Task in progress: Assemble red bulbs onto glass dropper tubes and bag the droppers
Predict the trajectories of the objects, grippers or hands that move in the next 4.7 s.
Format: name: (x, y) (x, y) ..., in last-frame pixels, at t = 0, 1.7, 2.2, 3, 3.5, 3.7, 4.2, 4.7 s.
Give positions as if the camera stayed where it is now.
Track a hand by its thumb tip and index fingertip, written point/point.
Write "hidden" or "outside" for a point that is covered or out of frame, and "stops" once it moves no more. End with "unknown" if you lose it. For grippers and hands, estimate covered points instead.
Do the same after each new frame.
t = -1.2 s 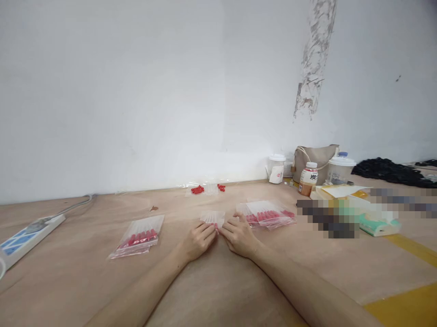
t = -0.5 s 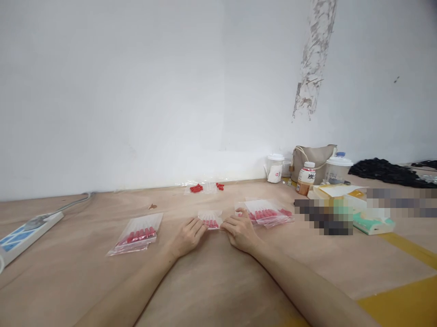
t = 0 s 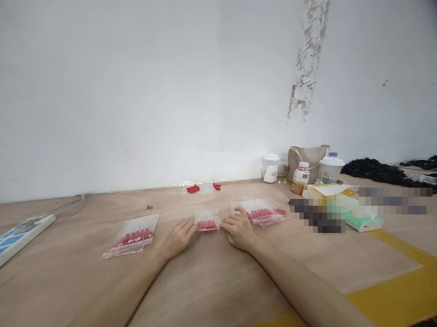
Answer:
clear zip bag of red-bulb droppers: (207, 221) (142, 228) (137, 229) stops
clear zip bag of red-bulb droppers: (257, 210) (216, 226) (215, 223) stops
left hand: (193, 230)/(198, 232) (139, 215)/(130, 210) (211, 241)/(214, 228) (210, 241)/(213, 230) (203, 235)/(207, 232) (201, 235)/(206, 233) (203, 235)/(206, 236) (208, 236)/(211, 235)
right hand: (226, 227)/(222, 230) (222, 235)/(221, 222) (220, 231)/(214, 226) (227, 229)/(224, 230) (227, 229)/(224, 228) (229, 227)/(230, 230) (229, 227)/(231, 230) (214, 234)/(213, 234)

